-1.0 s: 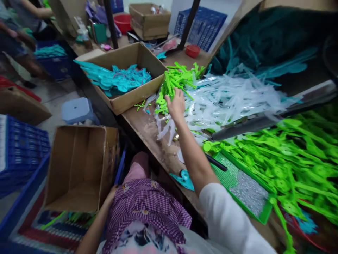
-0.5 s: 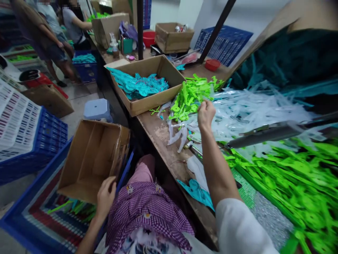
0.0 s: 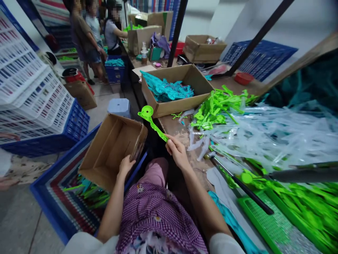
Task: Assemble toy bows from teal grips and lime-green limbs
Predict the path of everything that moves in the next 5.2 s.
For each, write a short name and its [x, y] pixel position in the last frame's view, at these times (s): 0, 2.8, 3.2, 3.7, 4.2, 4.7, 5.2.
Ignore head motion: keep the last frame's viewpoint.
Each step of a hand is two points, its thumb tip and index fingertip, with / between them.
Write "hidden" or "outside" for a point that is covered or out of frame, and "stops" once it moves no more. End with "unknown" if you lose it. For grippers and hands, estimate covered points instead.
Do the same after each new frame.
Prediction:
teal bow grip: [232, 222] [232, 222] [232, 222] [232, 222] [232, 222] outside [255, 250]

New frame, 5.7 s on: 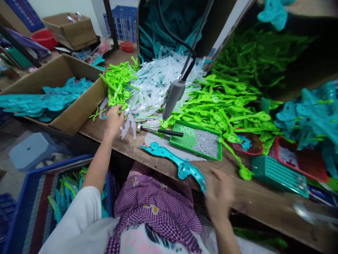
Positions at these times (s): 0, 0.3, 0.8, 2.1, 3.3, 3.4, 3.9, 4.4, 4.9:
lime-green bow limb: [119, 106] [116, 98] [141, 144] [147, 142] stops
left hand: [125, 113]/[124, 106] [120, 106]/[121, 102] [133, 145]/[141, 144] [146, 158]/[148, 156] [146, 156]/[144, 156] [146, 156]/[144, 156] [149, 152]/[147, 150] [148, 156]/[148, 152] [154, 160]/[152, 149]
right hand: [191, 171]/[192, 160] [170, 162]/[168, 153] [152, 152]/[149, 145] [149, 145]/[152, 147] [155, 156]/[151, 148] [154, 156]/[151, 149] [156, 154]/[153, 147] [154, 155]/[154, 155] [159, 149]/[155, 144]

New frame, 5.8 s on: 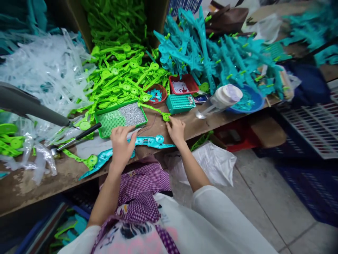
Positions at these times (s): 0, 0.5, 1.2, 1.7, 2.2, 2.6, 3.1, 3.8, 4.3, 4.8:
teal bow grip: [134, 143] [125, 144] [129, 144] [130, 146] stops
lime-green bow limb: [78, 159] [78, 159] [78, 159] [78, 159] [78, 159] [78, 159] [77, 161] [92, 157] [94, 156] [97, 156]
lime-green bow limb: [156, 110] [157, 112] [159, 123] [159, 122] [158, 126] stops
left hand: [136, 131]/[136, 126] [155, 120]/[155, 122] [125, 148]/[125, 151] [132, 162]/[127, 153] [116, 174]/[119, 174] [93, 190]/[93, 185] [70, 177]/[76, 174] [80, 165]/[74, 157] [84, 166]/[80, 160] [86, 166]/[83, 160]
right hand: [167, 122]/[167, 116] [165, 126]/[164, 126] [156, 140]/[160, 131] [152, 137]/[146, 141] [108, 182]/[101, 169] [96, 196]/[86, 183] [73, 183]/[79, 179] [73, 153]/[76, 155] stops

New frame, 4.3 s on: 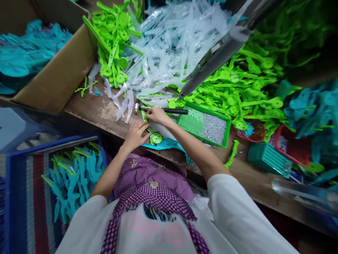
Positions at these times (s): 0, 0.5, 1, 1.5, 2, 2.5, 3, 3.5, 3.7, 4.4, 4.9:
lime-green bow limb: [149, 128] [151, 130] [150, 127] [147, 129] [147, 126] [144, 119] [146, 122] [148, 127] stops
left hand: [151, 133]/[150, 126] [151, 134]/[151, 127] [150, 134]/[151, 126] [146, 122]/[147, 116] [145, 120]/[146, 114] [144, 116]/[146, 115] [142, 116]/[145, 115] [143, 119]/[144, 117] [143, 119]/[144, 117] [143, 120]/[144, 117] [144, 120]/[145, 120]
right hand: [147, 116]/[147, 118] [147, 115]/[146, 117] [146, 115]/[148, 115] [149, 119]/[148, 119] [149, 117]/[148, 118] [146, 124]/[143, 124] [147, 118]/[145, 115] stops

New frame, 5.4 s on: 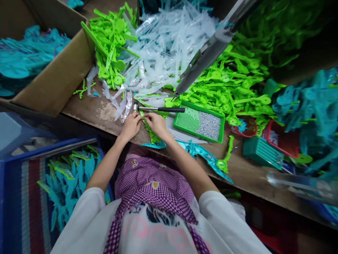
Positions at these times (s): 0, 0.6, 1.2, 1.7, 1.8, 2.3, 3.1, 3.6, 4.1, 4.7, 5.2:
left hand: [141, 120]/[143, 119] [140, 119]/[145, 115] [142, 118]/[145, 116] [141, 118]/[144, 115] [141, 118]/[144, 115] [142, 118]/[144, 115] [142, 119]/[144, 115] [142, 119]/[145, 115] [148, 127]/[144, 117] stops
right hand: [145, 118]/[143, 117] [145, 117]/[143, 118] [146, 122]/[147, 121] [144, 123]/[143, 123] [146, 123]/[144, 123] [149, 127]/[148, 129] [150, 128]/[153, 128] [148, 133]/[151, 128] unknown

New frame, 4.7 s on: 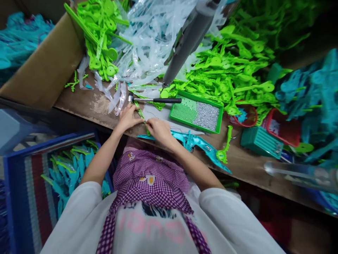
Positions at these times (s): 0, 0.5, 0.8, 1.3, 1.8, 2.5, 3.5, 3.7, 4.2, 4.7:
left hand: [144, 120]/[140, 110] [145, 122]/[139, 110] [145, 123]/[139, 110] [145, 122]/[139, 109] [145, 122]/[138, 110] [158, 130]/[158, 129] [157, 134]/[163, 131] stops
right hand: [147, 125]/[146, 125] [150, 129]/[147, 127] [154, 127]/[149, 127] [160, 132]/[153, 128] [165, 135]/[159, 131] [166, 134]/[159, 131] [174, 133]/[167, 132] [173, 131]/[167, 130] [178, 132]/[176, 133] [177, 132]/[177, 135]

